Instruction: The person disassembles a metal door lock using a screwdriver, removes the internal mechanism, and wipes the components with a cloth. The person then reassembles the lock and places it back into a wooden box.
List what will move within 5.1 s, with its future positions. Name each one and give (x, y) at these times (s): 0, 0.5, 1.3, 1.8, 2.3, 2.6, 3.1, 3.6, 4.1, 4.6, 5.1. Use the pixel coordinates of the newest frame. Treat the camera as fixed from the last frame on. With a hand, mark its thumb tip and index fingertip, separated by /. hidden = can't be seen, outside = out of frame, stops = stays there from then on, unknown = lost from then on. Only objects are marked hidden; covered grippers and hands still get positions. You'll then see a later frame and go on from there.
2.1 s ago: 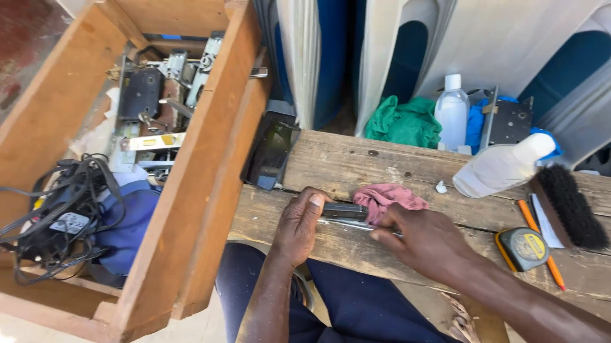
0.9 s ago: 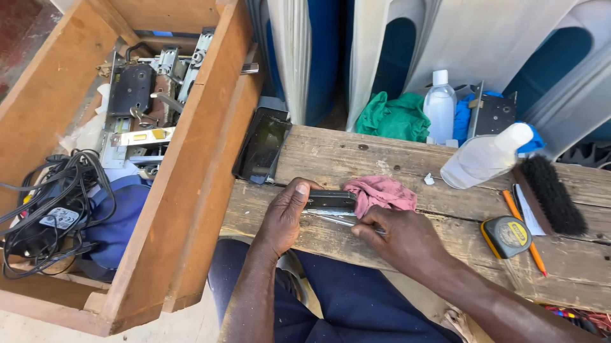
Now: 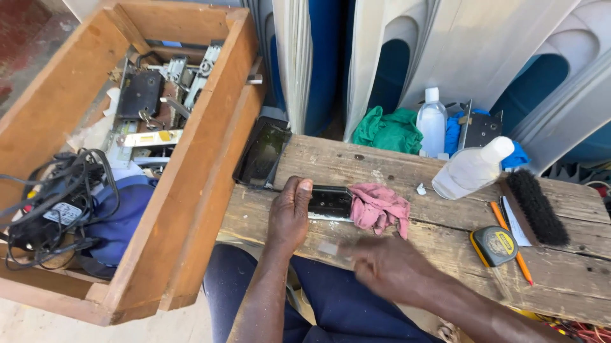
black metal door lock: (327, 203) (307, 208) (305, 186) (304, 183) (303, 183) (303, 186) (302, 186) (287, 189) (287, 188) (286, 188) (289, 193)
clear-handled screwdriver: (339, 251) (362, 221) (378, 174) (375, 185) (372, 188) (375, 207) (396, 208) (392, 198) (384, 203) (392, 202) (390, 216)
left hand: (306, 182)/(308, 195) (312, 210)/(297, 216) (301, 192)/(294, 177) (305, 194)/(298, 178) (297, 193)/(295, 175) (299, 193)/(298, 176) (295, 193)/(293, 178) (272, 182)/(273, 175) (266, 186)/(265, 181) (268, 185)/(267, 181) (270, 183)/(269, 179)
right hand: (360, 256)/(342, 239) (369, 237)/(365, 221) (340, 184)/(332, 184) (331, 199)/(332, 206) (335, 199)/(333, 204) (326, 219)/(328, 228) (325, 218)/(329, 226) (326, 202)/(318, 199) (324, 208)/(316, 211) (329, 202)/(315, 196) (325, 213)/(318, 209)

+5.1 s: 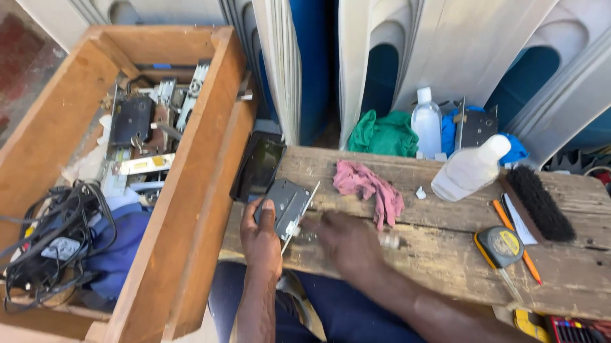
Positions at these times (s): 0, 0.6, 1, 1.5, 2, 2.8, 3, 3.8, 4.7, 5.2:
black metal door lock: (285, 207) (303, 199) (280, 221) (242, 232) (240, 232) (280, 220) (289, 220) (309, 243) (317, 273) (351, 278)
clear-handled screwdriver: (382, 240) (407, 220) (449, 248) stops
pink cloth: (368, 188) (368, 188) (351, 177) (280, 335) (290, 329) (308, 229) (320, 237) (355, 198) (316, 237) (344, 210)
left hand: (266, 199)/(265, 194) (300, 230)/(285, 204) (265, 224)/(260, 211) (220, 239)/(213, 228) (222, 238)/(214, 223) (266, 229)/(259, 216) (279, 233)/(274, 215) (284, 249)/(287, 228) (286, 246)/(296, 229) (312, 252)/(343, 236)
right hand: (323, 225)/(316, 221) (368, 229)/(371, 216) (354, 201)/(362, 184) (283, 305)/(278, 324) (291, 307)/(279, 320) (299, 242)/(296, 218) (310, 221)/(309, 220) (346, 163)/(343, 197) (334, 238)/(318, 231) (362, 180)/(360, 178)

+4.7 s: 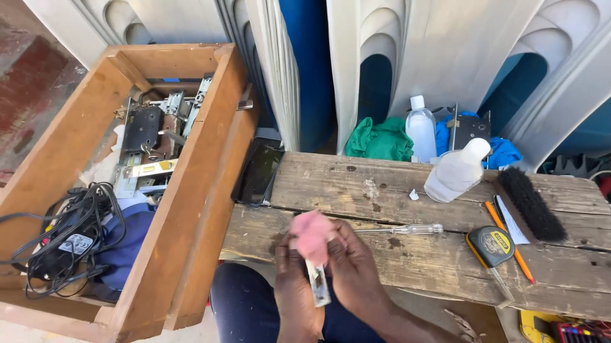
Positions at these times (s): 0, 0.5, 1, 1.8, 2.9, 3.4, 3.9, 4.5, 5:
black metal door lock: (316, 272) (348, 277) (330, 254) (304, 249) (350, 239) (353, 242) (347, 243) stops
clear-handled screwdriver: (401, 230) (401, 230) (401, 230) (401, 230) (396, 236) (364, 214) (358, 219) (353, 211) (351, 209)
pink cloth: (312, 235) (338, 208) (349, 273) (383, 187) (369, 190) stops
left hand: (286, 244)/(296, 230) (309, 250)/(340, 236) (297, 252)/(337, 232) (304, 247)/(311, 216) (336, 252)/(336, 218) (353, 282)/(340, 221) (281, 221)/(284, 212) (271, 219)/(274, 213) (272, 218)/(276, 213)
right hand: (329, 236)/(315, 230) (353, 180)/(352, 179) (324, 303)/(318, 290) (387, 192)/(382, 191) (415, 244)/(417, 236) (386, 239)/(390, 228) (371, 245)/(373, 231) stops

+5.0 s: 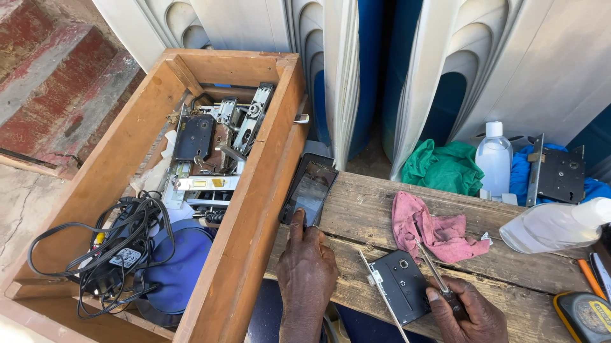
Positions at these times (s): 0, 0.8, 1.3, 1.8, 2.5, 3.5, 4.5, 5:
clear-handled screwdriver: (437, 277) (435, 281) (434, 281) (430, 282) (435, 284) (508, 304) (462, 297) (436, 300)
left hand: (319, 250)/(324, 245) (335, 245)/(332, 240) (363, 214)/(357, 200) (361, 207)/(352, 186) (347, 192)/(333, 170) (422, 315)/(386, 250) (428, 310)/(398, 252) (430, 310)/(399, 252)
right hand: (430, 293)/(433, 281) (428, 293)/(430, 280) (428, 292)/(430, 281) (424, 294)/(431, 279) (428, 293)/(431, 282) (503, 292)/(504, 272) (455, 266)/(456, 248) (419, 257)/(428, 240)

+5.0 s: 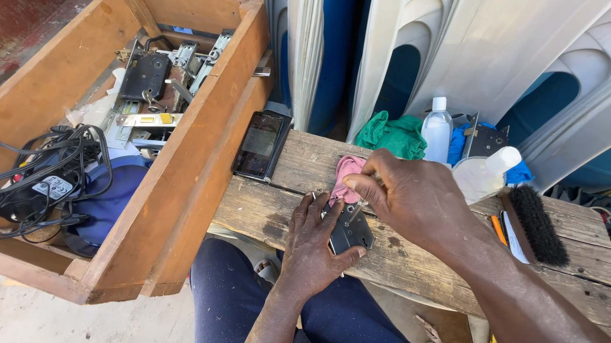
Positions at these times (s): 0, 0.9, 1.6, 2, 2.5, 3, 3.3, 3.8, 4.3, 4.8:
black metal door lock: (347, 231) (350, 227) (344, 228) (346, 229) (349, 229) (348, 229) (358, 233) (369, 224) stops
clear-handled screwdriver: (358, 207) (359, 204) hidden hidden (357, 195) (364, 201) (366, 211) (381, 206) (382, 206) (389, 205)
pink cloth: (348, 179) (348, 179) (348, 179) (348, 179) (348, 179) (348, 179) (348, 179) (364, 171) (340, 150) (340, 150)
left hand: (364, 248)/(342, 197) (362, 247)/(343, 198) (363, 247)/(340, 199) (364, 248)/(341, 199) (363, 258)/(344, 197) (358, 259)/(342, 196) (362, 265)/(358, 193) (360, 184)/(364, 164) (338, 179)/(342, 150) (374, 241)/(367, 213)
right hand: (354, 185)/(366, 178) (351, 175)/(348, 186) (366, 171)/(363, 202) (364, 185)/(370, 208) (347, 183)/(353, 165) (363, 189)/(367, 181) (367, 194)/(378, 182) (382, 187)/(398, 176) (382, 190)/(393, 180) (390, 184)/(391, 174)

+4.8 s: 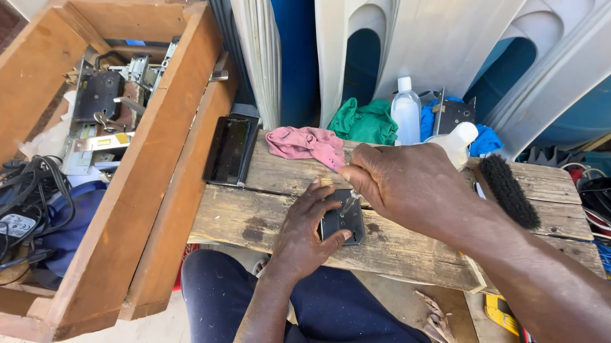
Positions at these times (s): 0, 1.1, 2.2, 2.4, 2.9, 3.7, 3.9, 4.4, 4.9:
clear-handled screwdriver: (352, 198) (361, 206) (403, 174) (436, 185) (426, 225) (385, 261) (378, 258) (416, 247) (416, 250)
left hand: (349, 233)/(340, 206) (350, 233)/(343, 210) (343, 217)/(346, 212) (344, 217)/(345, 214) (348, 212)/(335, 217) (340, 227)/(339, 206) stops
right hand: (349, 178)/(352, 167) (353, 187)/(359, 157) (395, 172)/(404, 140) (433, 160)/(437, 162) (417, 166)/(411, 184) (345, 219)/(346, 216) (347, 215)/(348, 213) (398, 198)/(399, 196) (382, 199)/(386, 199)

